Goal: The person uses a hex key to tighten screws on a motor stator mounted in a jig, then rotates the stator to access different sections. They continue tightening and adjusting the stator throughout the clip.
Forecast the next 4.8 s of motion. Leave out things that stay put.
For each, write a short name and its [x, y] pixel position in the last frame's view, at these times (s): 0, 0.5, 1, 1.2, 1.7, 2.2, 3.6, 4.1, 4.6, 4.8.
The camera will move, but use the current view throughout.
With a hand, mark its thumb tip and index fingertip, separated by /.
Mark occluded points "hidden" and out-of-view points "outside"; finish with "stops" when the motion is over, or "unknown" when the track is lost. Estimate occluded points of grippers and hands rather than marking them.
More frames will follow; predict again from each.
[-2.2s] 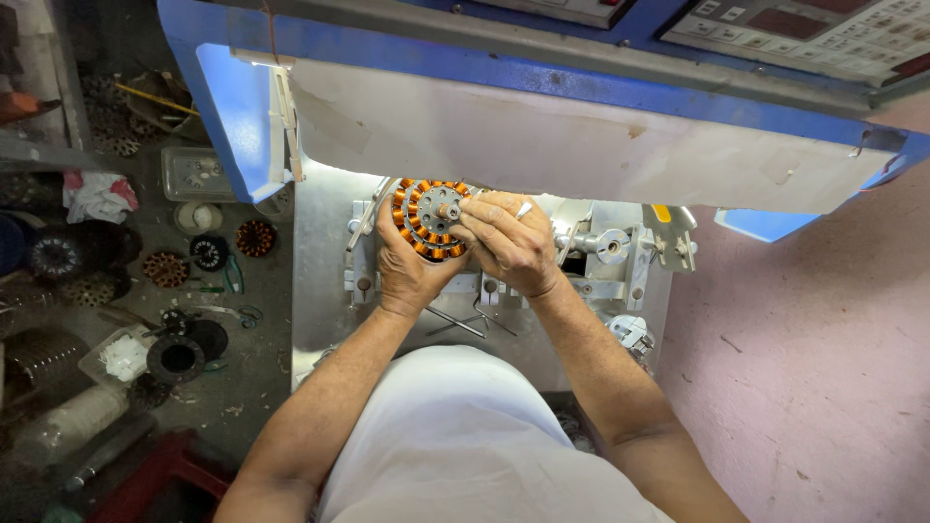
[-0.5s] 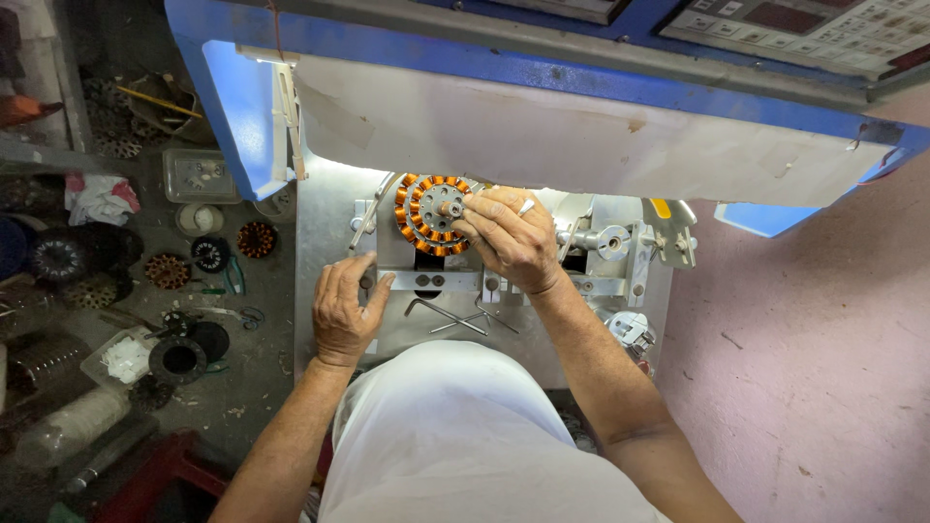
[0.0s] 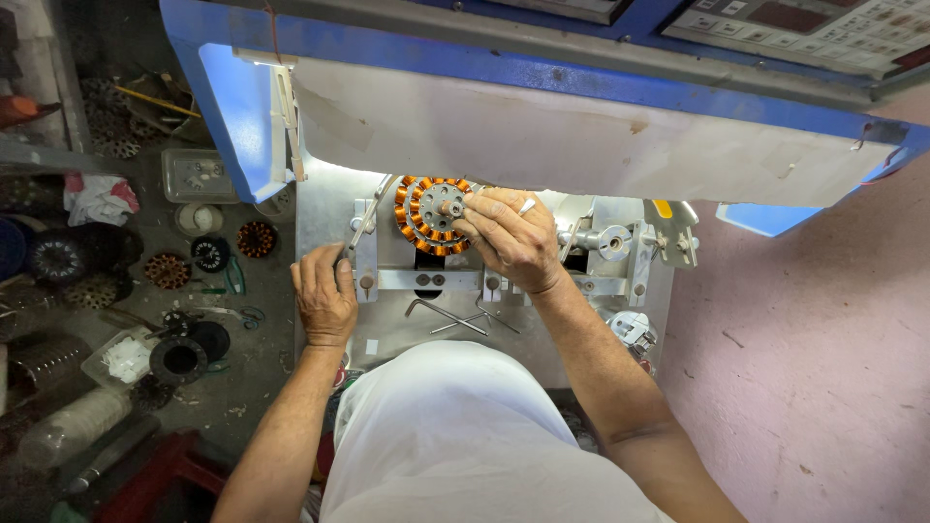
left hand: [347, 261]/[340, 245] [345, 262]/[342, 245] [346, 259]/[339, 245] [349, 266]/[336, 250] [409, 242]/[402, 226] [413, 240]/[409, 222] [424, 279]/[409, 222] [416, 268]/[410, 225] stops

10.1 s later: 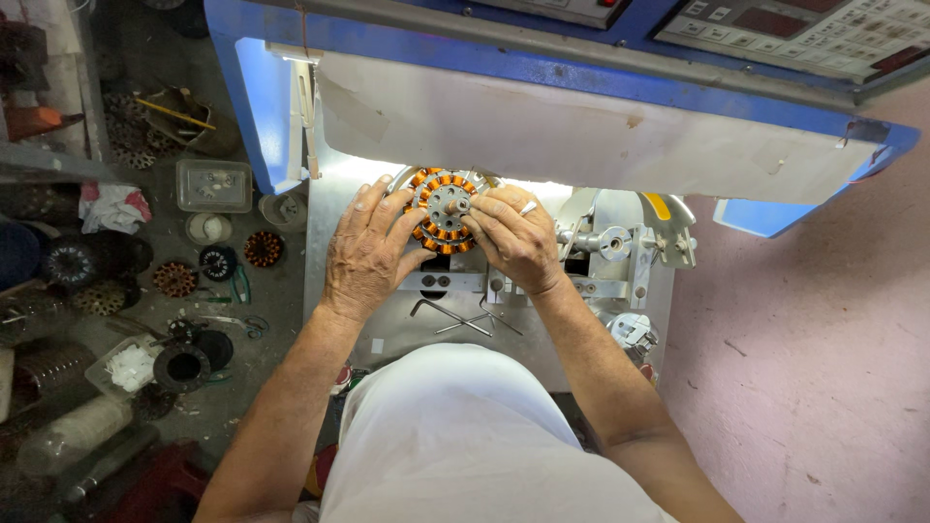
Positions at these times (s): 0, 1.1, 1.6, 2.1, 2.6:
round motor stator with copper windings: [445, 209] [446, 230] [444, 228] [446, 219] [444, 204]
left hand: [429, 256]/[422, 213] [441, 277]/[422, 207] [439, 284]/[423, 209] [436, 280]/[423, 208] [437, 275]/[421, 205]

